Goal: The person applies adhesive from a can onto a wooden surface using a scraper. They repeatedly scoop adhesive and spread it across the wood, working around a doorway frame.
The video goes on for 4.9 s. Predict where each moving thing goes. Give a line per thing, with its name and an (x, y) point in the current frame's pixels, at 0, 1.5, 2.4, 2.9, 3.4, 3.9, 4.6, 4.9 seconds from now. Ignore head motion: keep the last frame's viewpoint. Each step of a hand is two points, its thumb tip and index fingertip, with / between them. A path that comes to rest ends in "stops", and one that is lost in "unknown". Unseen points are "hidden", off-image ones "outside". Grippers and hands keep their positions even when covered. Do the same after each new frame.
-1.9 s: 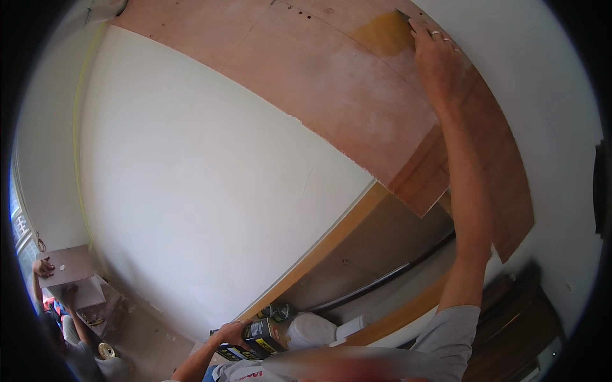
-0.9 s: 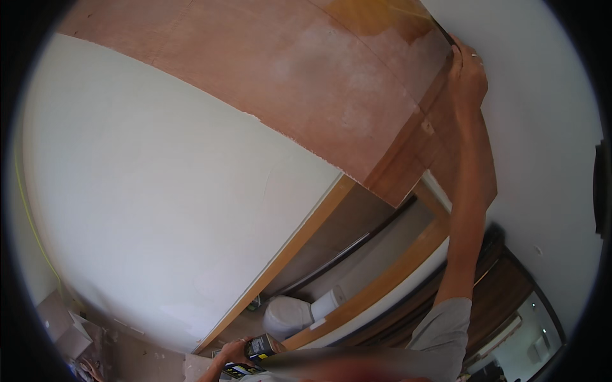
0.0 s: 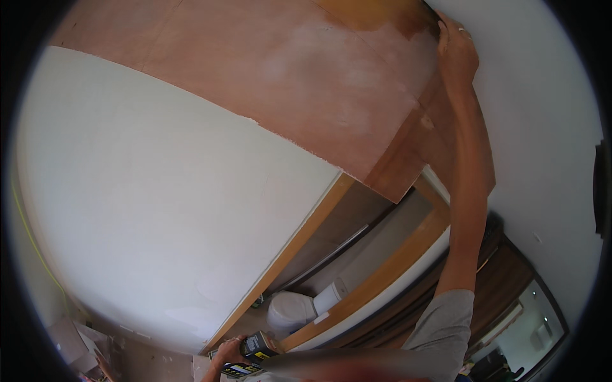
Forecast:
flat black scraper: (433, 14) (427, 6) (448, 35) (422, 78) (361, 166) (458, 70) (462, 67) (427, 117)
left hand: (252, 364)/(246, 337) (251, 364)/(247, 338) (248, 362)/(241, 336) (248, 359)/(232, 336) (246, 359)/(226, 336) stops
right hand: (443, 25)/(438, 13) (438, 12)/(431, 3) (452, 40)/(446, 26) (431, 93)/(422, 75) (370, 192)/(358, 175) (463, 77)/(460, 62) (465, 70)/(460, 57) (441, 133)/(434, 117)

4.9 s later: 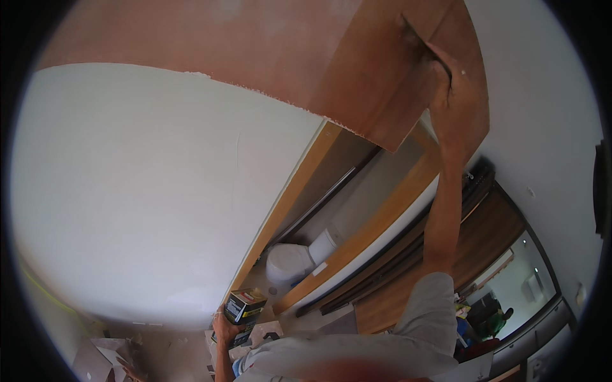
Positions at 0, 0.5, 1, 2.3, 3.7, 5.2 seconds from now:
flat black scraper: (423, 50) (329, 163) (273, 1) (297, 119) outside hidden
right hand: (440, 68)/(431, 49) (351, 173)/(341, 160) (287, 24)/outside (316, 142)/(291, 122) outside unknown

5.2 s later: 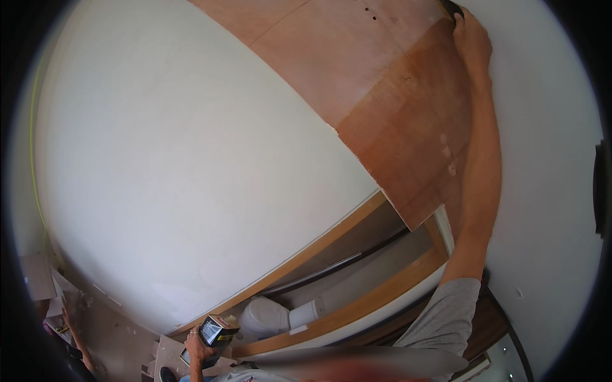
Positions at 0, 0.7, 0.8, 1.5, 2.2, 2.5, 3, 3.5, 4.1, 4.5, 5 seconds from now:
flat black scraper: (451, 10) (456, 25) (454, 27) (333, 129) outside outside outside outside (460, 13) (470, 32) (460, 29)
right hand: (457, 14)/(458, 7) (462, 32)/(460, 25) (458, 36)/(456, 28) (338, 147)/(328, 123) outside outside outside outside (417, 12)/(418, 8) (470, 40)/(468, 31) (461, 34)/(464, 27)

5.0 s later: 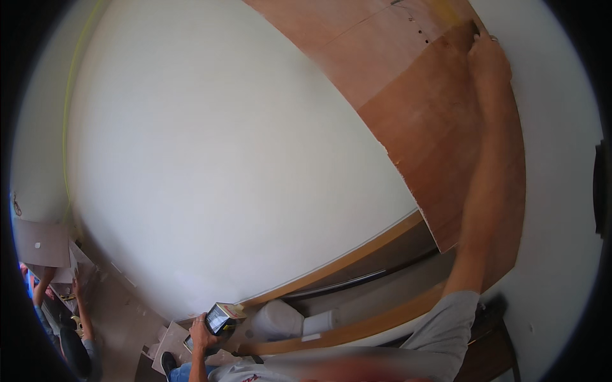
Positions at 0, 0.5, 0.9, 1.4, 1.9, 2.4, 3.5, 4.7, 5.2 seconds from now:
flat black scraper: (474, 31) (446, 1) (430, 10) (386, 19) (336, 53) (345, 69) (387, 42) outside (445, 10)
right hand: (476, 35)/(479, 28) (454, 7)/(455, 0) (439, 16)/(441, 9) (398, 39)/(388, 23) (350, 74)/(340, 61) (351, 77)/(350, 65) (388, 58)/(384, 43) outside (452, 16)/(453, 7)

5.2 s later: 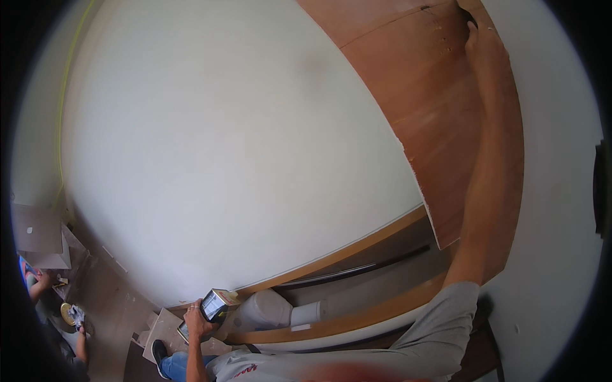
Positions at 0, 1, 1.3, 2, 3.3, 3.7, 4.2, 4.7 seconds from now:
black and yellow adhesive can: (214, 309) (211, 307) (211, 309) (210, 309) (204, 311) (212, 300) (227, 311) (237, 309)
flat black scraper: (466, 17) (473, 21) (458, 22) (314, 115) (274, 295) (254, 308) (238, 315) (232, 320)
left hand: (217, 325)/(199, 301) (216, 324)/(197, 300) (214, 325)/(199, 301) (215, 324)/(199, 298) (205, 323)/(200, 290) (201, 315)/(214, 274) (229, 322)/(234, 274) (245, 319)/(239, 273)
right hand: (472, 24)/(474, 16) (469, 41)/(469, 26) (464, 28)/(464, 19) (339, 125)/(327, 106) (289, 296)/(280, 293) (269, 309)/(256, 305) (250, 313)/(237, 310) (245, 316)/(230, 313)

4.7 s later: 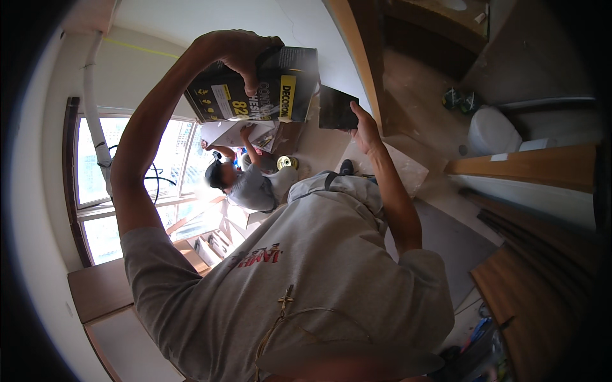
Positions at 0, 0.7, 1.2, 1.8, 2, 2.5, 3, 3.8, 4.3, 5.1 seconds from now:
black and yellow adhesive can: (255, 86) (252, 82) (251, 85) (250, 85) (250, 85) (248, 85) (248, 84) (248, 86) (247, 89) (272, 102)
flat black scraper: (338, 109) (329, 112) (325, 116) (325, 115) (324, 116) (323, 115) (324, 115) (323, 115) (325, 114) (351, 103)
left hand: (242, 94)/(274, 49) (241, 88)/(273, 44) (239, 90)/(271, 49) (238, 91)/(270, 48) (237, 91)/(270, 47) (236, 92)/(268, 46) (238, 91)/(268, 48) (236, 92)/(266, 50) (237, 95)/(263, 53) (257, 127)/(258, 79)
right hand: (352, 101)/(342, 101) (343, 103)/(333, 103) (339, 106)/(330, 107) (338, 106)/(330, 106) (338, 105)/(330, 106) (338, 105)/(329, 105) (338, 106)/(328, 105) (337, 106)/(329, 105) (339, 105)/(330, 104) (367, 97)/(353, 95)

